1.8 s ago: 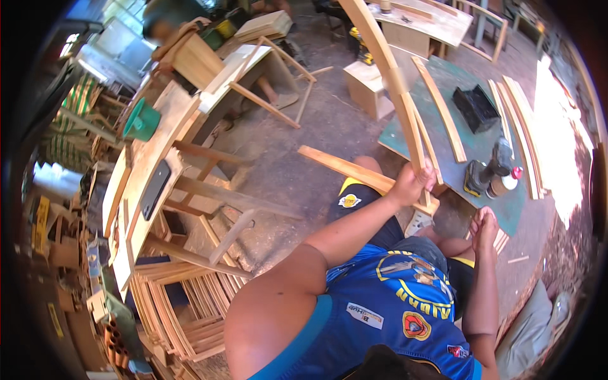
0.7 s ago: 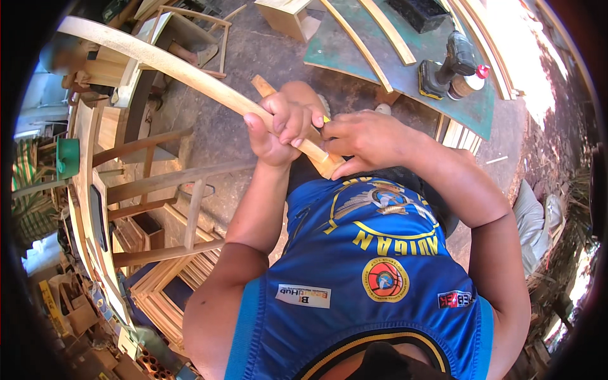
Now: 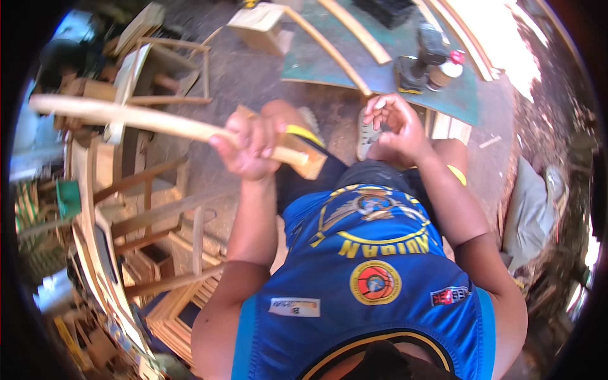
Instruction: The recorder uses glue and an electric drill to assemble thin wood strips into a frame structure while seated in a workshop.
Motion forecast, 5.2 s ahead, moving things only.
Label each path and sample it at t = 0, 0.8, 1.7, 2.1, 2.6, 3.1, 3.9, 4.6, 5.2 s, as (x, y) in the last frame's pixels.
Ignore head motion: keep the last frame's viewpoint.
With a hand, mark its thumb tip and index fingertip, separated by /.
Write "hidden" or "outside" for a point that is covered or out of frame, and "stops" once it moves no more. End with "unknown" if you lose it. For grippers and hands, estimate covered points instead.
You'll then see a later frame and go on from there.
L-shaped frame of two joined wood strips: (290, 156) (317, 156) (301, 184) (292, 192) (292, 181) (317, 150) (335, 94) (376, 114) (385, 110)
left hand: (204, 143)/(243, 144) (242, 131)/(275, 138) (225, 175)/(264, 170) (213, 190)/(256, 180) (206, 175)/(252, 170) (245, 130)/(279, 135) (359, 97)/(360, 110) (358, 132)/(347, 118) (378, 129)/(363, 118)
right hand: (376, 140)/(376, 112) (446, 109)/(437, 108) (332, 166)/(318, 171) (328, 174)/(313, 182) (339, 159)/(348, 151) (356, 131)/(346, 122) (370, 100)/(364, 103) (373, 78)/(381, 89) (397, 63)/(399, 82)

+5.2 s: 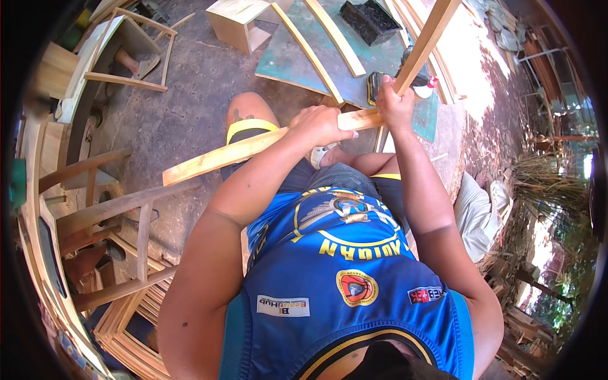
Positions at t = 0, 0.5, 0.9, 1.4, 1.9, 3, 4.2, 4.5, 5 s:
L-shaped frame of two joined wood strips: (363, 120) (362, 118) (361, 116) (384, 121) (426, 112) (398, 104) (416, 97) (389, 82) (379, 80)
gray and black cordless drill: (382, 84) (382, 84) (382, 84) (382, 84) (382, 84) (382, 84) (419, 92) (464, 175) (466, 207)
left hand: (354, 136)/(337, 125) (354, 135)/(334, 124) (355, 134)/(336, 122) (373, 145)/(365, 139) (429, 127)/(437, 119) (391, 105)/(405, 104) (364, 32)/(382, 32) (340, 3)/(358, 27) outside/(346, 18)
right hand: (384, 79)/(381, 96) (384, 77)/(381, 94) (385, 75)/(382, 91) (417, 75)/(419, 97) (493, 101)/(472, 120) (471, 82)/(441, 44) (407, 91)/(415, 81) (439, 164)/(444, 146) (444, 203)/(453, 178)

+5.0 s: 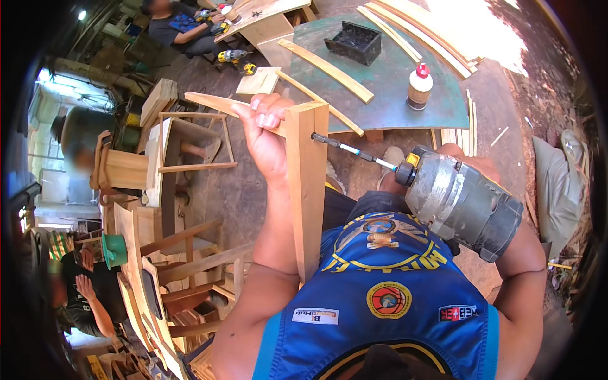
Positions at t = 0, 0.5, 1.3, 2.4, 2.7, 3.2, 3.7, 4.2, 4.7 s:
L-shaped frame of two joined wood strips: (304, 133) (297, 140) (286, 144) (277, 142) (276, 140) (284, 142) (308, 135) (324, 105) (326, 139)
gray and black cordless drill: (456, 199) (453, 212) (452, 204) (445, 196) (443, 191) (442, 182) (396, 83) (394, 77) (384, 72)
left hand: (230, 109)/(251, 115) (217, 108)/(239, 133) (207, 113)/(225, 141) (201, 115)/(219, 141) (201, 115)/(220, 141) (204, 120)/(222, 144) (240, 112)/(269, 128) (340, 104)/(339, 118) (344, 142)/(330, 127)
right hand: (432, 204)/(432, 173) (428, 210)/(424, 186) (418, 207)/(406, 182) (421, 209)/(411, 173) (414, 208)/(402, 171) (426, 204)/(414, 166) (381, 88)/(389, 80) (385, 91)/(393, 84) (297, 81)/(315, 92)

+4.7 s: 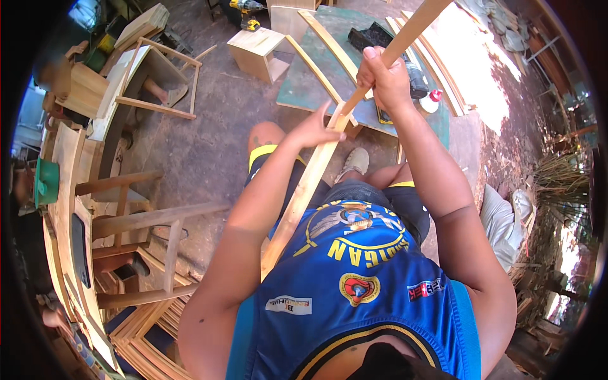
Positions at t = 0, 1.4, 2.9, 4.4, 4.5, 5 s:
L-shaped frame of two joined wood strips: (342, 116) (350, 125) (375, 136) (362, 118) (360, 117) (352, 115)
left hand: (347, 126)/(337, 107) (355, 143)/(352, 141) (375, 152)/(373, 144) (362, 141)/(364, 127) (361, 142)/(363, 128) (351, 135)/(352, 126)
right hand: (363, 50)/(369, 68) (361, 63)/(371, 85) (381, 116)/(380, 108) (359, 121)/(355, 119) (359, 121)/(355, 119) (381, 125)/(371, 118)

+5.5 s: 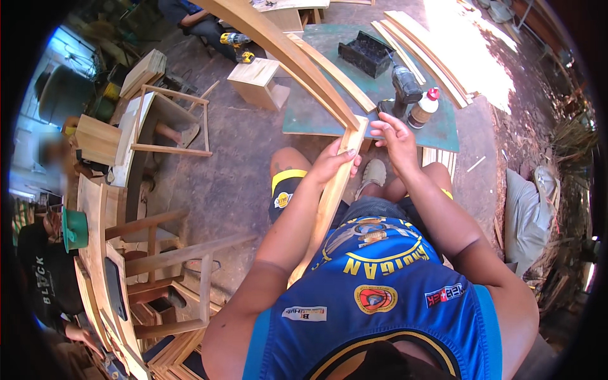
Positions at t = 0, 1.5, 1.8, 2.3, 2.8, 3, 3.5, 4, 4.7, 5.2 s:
L-shaped frame of two joined wood strips: (353, 131) (364, 143) (357, 151) (345, 152) (322, 144) (327, 147) (325, 160) (339, 180) (347, 186) (364, 131)
gray and black cordless drill: (403, 92) (403, 92) (403, 92) (406, 95) (448, 200) (455, 208) (451, 221) (467, 230) (468, 224) (453, 182)
left hand: (356, 151)/(358, 141) (292, 91)/(318, 98) (293, 90)/(307, 116) (265, 91)/(286, 117) (223, 73)/(247, 106) (218, 76)/(247, 109) (207, 92)/(240, 126) (210, 107)/(236, 141) (216, 113)/(243, 144) (251, 89)/(281, 116)
right hand: (384, 124)/(379, 115) (385, 133)/(374, 113) (402, 133)/(414, 120) (393, 96)/(400, 86) (426, 213)/(420, 191) (428, 215)/(424, 194) (420, 223)/(408, 197) (439, 236)/(444, 224) (445, 229)/(443, 217) (433, 173)/(429, 168)

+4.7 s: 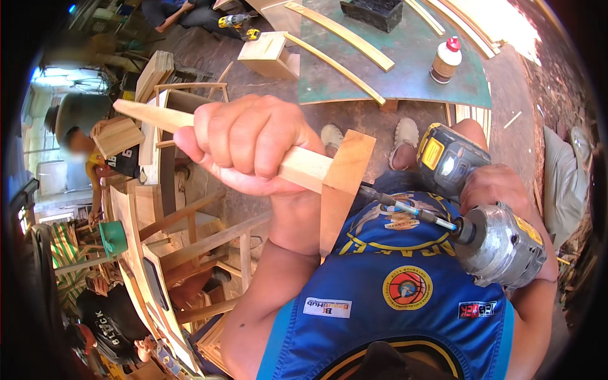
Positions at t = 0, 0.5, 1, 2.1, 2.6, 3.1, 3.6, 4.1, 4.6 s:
L-shaped frame of two joined wood strips: (337, 180) (353, 110) (321, 59) (347, 94) (352, 97) (333, 92) (324, 90) stops
gray and black cordless drill: (489, 228) (481, 155) (412, 36) (408, 41) stops
left hand: (175, 137)/(214, 156) (214, 92)/(258, 109) (340, 48)/(339, 66) (356, 107)/(366, 96) (364, 105)/(373, 105) (344, 101)/(352, 98) (337, 97)/(343, 91) stops
right hand: (467, 220)/(466, 205) (461, 140)/(457, 134) (401, 37)/(409, 30) (308, 58)/(339, 65) (324, 44)/(339, 61) (304, 50)/(315, 62) (294, 46)/(306, 59) (291, 50)/(310, 62) (303, 51)/(322, 65)

